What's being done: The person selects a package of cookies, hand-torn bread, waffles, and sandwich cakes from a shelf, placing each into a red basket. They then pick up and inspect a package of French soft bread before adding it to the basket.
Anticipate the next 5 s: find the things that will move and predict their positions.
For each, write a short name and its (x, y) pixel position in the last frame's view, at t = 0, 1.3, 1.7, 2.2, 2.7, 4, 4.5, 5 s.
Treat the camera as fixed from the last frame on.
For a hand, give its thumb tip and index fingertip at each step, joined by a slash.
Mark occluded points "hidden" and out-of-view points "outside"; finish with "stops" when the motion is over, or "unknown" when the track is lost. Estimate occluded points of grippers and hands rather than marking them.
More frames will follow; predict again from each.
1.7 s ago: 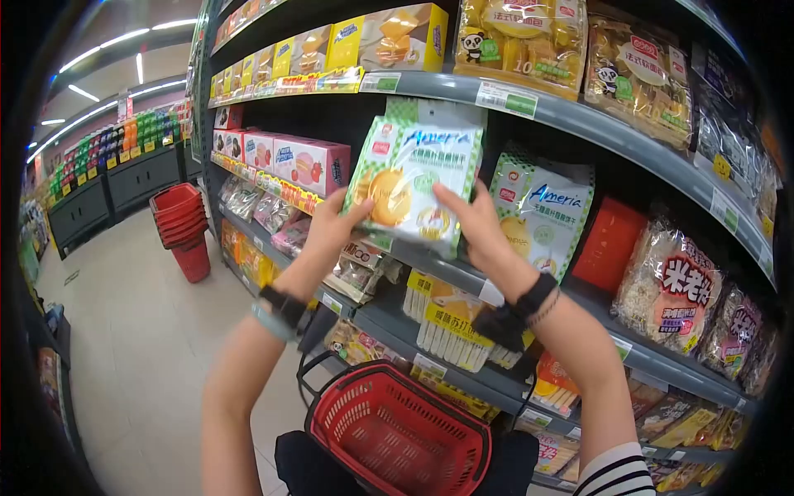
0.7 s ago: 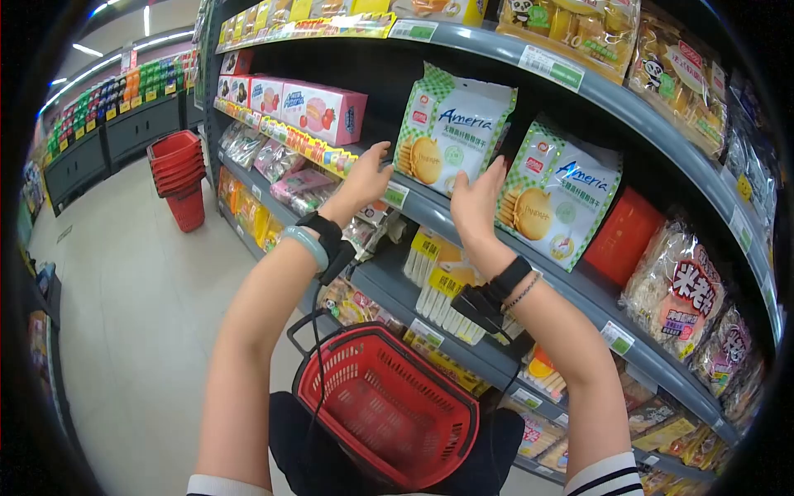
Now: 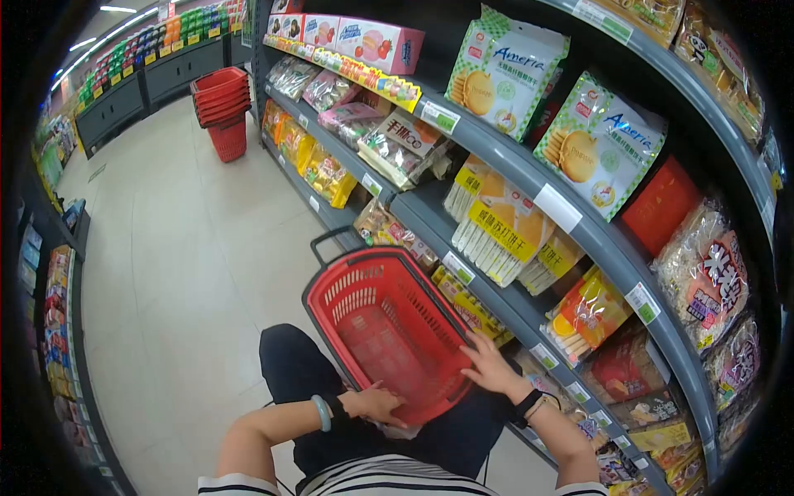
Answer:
red shopping basket: (388, 332) (286, 232) (284, 224) (285, 228) (277, 222) stops
cream hand-torn bread bag: (403, 146) (403, 146) (403, 146) (396, 144) (373, 129) (271, 151) (274, 189) (275, 128)
pink sandwich cake bag: (354, 122) (354, 122) (354, 122) (354, 122) (354, 122) (354, 122) (352, 118) (331, 116)
left hand: (402, 426)/(403, 403) (297, 289)/(297, 278) (283, 278)/(283, 262) (278, 270)/(277, 269) (280, 230)/(278, 231) (256, 172)/(264, 177) (272, 209)/(275, 212) (293, 146)/(300, 158)
right hand: (464, 372)/(464, 347) (399, 250)/(399, 235) (408, 217)/(409, 207) (411, 168)/(430, 170) (413, 149)/(414, 151) (299, 172)/(303, 175) (363, 138)/(373, 137) (340, 124)/(340, 128)

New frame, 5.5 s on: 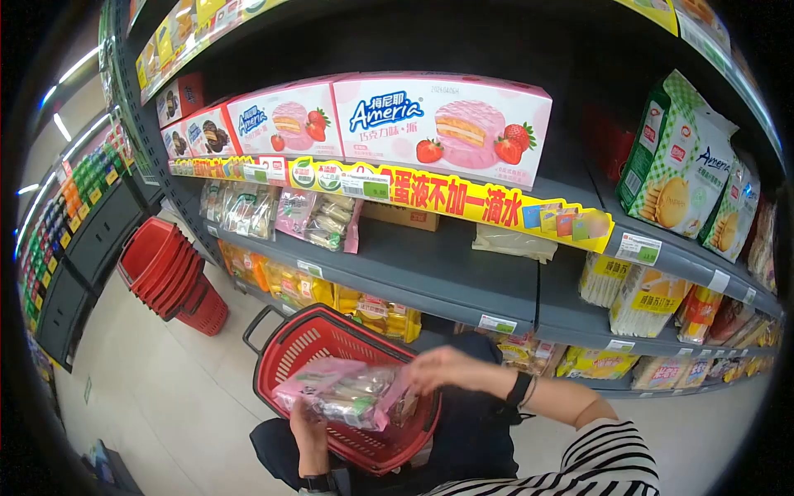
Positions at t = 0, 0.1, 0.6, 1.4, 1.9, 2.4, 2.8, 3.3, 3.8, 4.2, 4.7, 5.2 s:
cream hand-torn bread bag: (514, 243) (514, 243) (514, 246) (344, 382) (309, 378) (221, 327) stops
pink sandwich cake bag: (319, 219) (319, 219) (319, 219) (319, 219) (314, 216) (322, 237) (257, 322) (262, 348) (241, 345) stops
clear waffle pack with green label: (249, 210) (249, 210) (249, 210) (249, 210) (249, 210) (249, 210) (249, 210) (249, 210) (253, 210) (244, 304) (281, 331) (305, 346)
left hand: (298, 402)/(301, 393) (310, 400)/(309, 393) (416, 342)/(414, 331) (321, 396)/(296, 379) (327, 362)/(323, 352) (285, 323)/(288, 318) (208, 338)/(223, 324) (242, 342)/(245, 339) (229, 319)/(237, 318) (183, 299)/(193, 290) (222, 293)/(213, 289) (228, 282)/(220, 275)
right hand: (415, 373)/(408, 377) (444, 301)/(438, 301) (488, 240)/(486, 242) (367, 445)/(373, 456) (343, 235)/(362, 228) (343, 246)/(342, 246) (293, 332)/(290, 334) (268, 254)/(270, 256) (255, 216)/(265, 216) (246, 289)/(246, 300) (214, 257)/(217, 263) (218, 205)/(231, 207)

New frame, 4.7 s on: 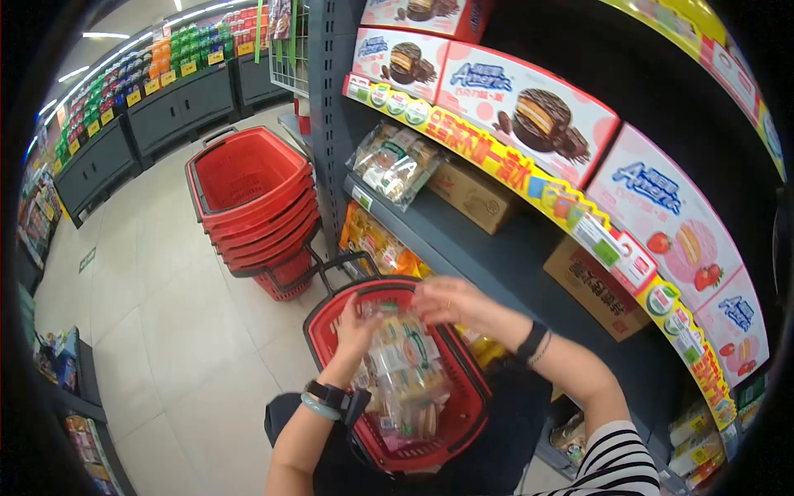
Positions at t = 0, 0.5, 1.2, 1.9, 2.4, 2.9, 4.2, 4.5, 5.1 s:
clear waffle pack with green label: (403, 362) (417, 388) stops
clear waffle pack with green label: (395, 162) (388, 164) (415, 280) (424, 314) (440, 322) (409, 333) (407, 334) (418, 344) (401, 325)
left hand: (381, 316)/(356, 295) (398, 307)/(380, 285) (356, 289)/(365, 287) (340, 316)/(358, 315) (341, 337)/(345, 316) (328, 322)/(333, 335) (323, 316)/(348, 310) (333, 329)/(355, 307) (333, 357)/(330, 312)
right hand: (428, 287)/(418, 292) (397, 175)/(408, 185) (477, 294)/(472, 285) (493, 309)/(473, 315) (511, 307)/(494, 299) (485, 315)/(466, 322) (481, 333)/(463, 332) (505, 338)/(474, 340) (469, 323)/(460, 309)

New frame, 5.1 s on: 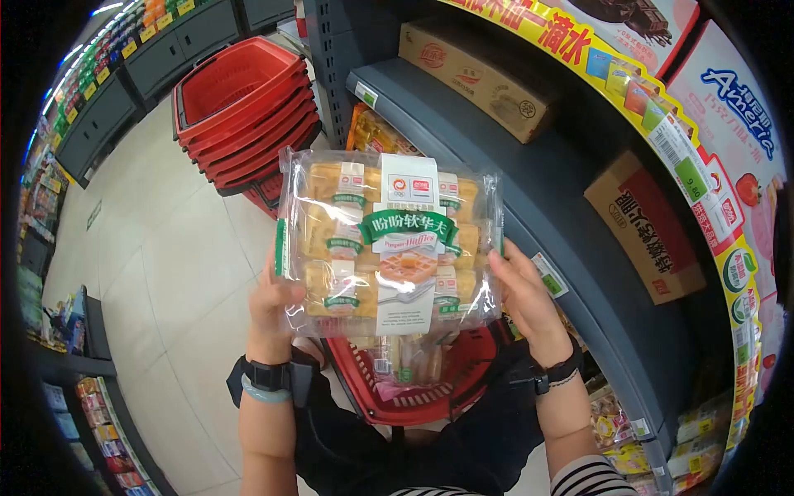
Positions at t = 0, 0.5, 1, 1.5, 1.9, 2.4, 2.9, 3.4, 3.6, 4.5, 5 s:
clear waffle pack with green label: (407, 351) (407, 351) (407, 351) (407, 351) (407, 351) (407, 351) (407, 351) (407, 351) (407, 351) (392, 288) (373, 268)
clear waffle pack with green label: (391, 244) (395, 257) (407, 252) (413, 251) (407, 253) (390, 252) (454, 145) (432, 62) (416, 60) stops
left hand: (293, 289)/(300, 225) (283, 232)/(315, 223) (287, 228)/(316, 223) (299, 216)/(326, 213) (278, 211)/(307, 198) (264, 215)/(288, 203) (375, 168)/(357, 134) (375, 77)/(378, 54) (369, 66)/(370, 45) (387, 254)/(393, 211) (350, 244)/(367, 193)
right hand: (494, 250)/(481, 229) (491, 246)/(485, 228) (523, 235)/(499, 224) (536, 231)/(515, 219) (531, 239)/(510, 226) (450, 303)/(455, 250) (505, 169)/(496, 157) (454, 74)/(465, 90) (434, 81)/(448, 82) (429, 325)/(443, 318) (420, 345)/(423, 332)

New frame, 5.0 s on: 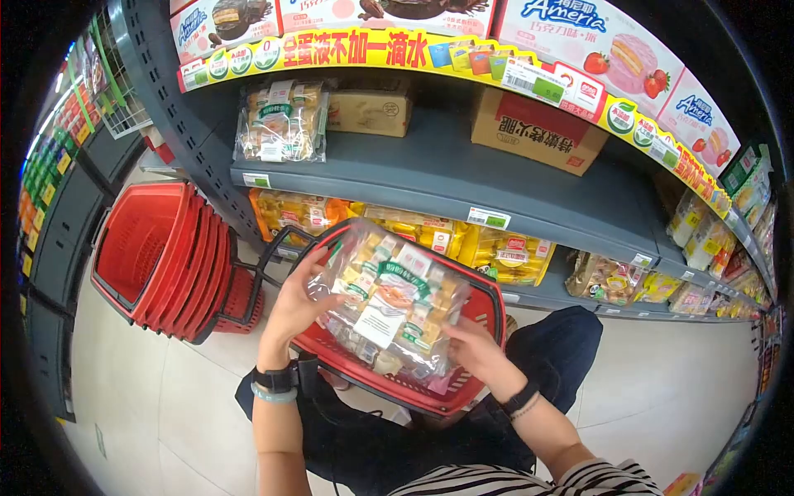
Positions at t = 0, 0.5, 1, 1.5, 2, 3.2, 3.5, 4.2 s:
clear waffle pack with green label: (391, 298) (459, 253) (465, 246) (461, 259) (504, 255) (457, 243) (442, 200) (389, 125)
left hand: (341, 301)/(323, 256) (390, 262)/(394, 248) (392, 254)/(396, 244) (378, 252)/(381, 238) (358, 246)/(379, 231) (389, 267)/(389, 248) (374, 230)/(375, 208) (336, 146)/(329, 129)
right hand: (442, 331)/(435, 322) (527, 288)/(541, 249) (544, 273)/(547, 244) (553, 286)/(542, 269) (590, 250)/(576, 231) (541, 258)/(532, 249) (509, 229)/(512, 207) (436, 144)/(440, 128)

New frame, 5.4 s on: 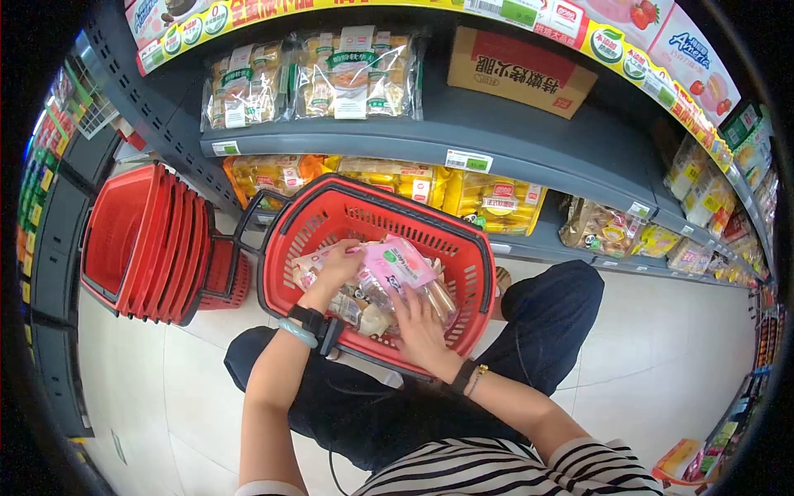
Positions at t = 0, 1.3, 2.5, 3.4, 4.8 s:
cream hand-torn bread bag: (337, 288) (337, 288) (337, 288) (337, 288) (360, 279)
pink sandwich cake bag: (404, 283) (421, 254) (426, 243) (482, 96) (493, 105)
left hand: (365, 252)/(358, 245) (393, 276)/(384, 236) (375, 243)/(377, 225) (458, 92)/(438, 72) (336, 272)/(321, 256)
right hand: (397, 338)/(395, 293) (458, 278)/(466, 250) (472, 251)/(471, 234) (533, 111)/(542, 89) (382, 306)/(382, 317)

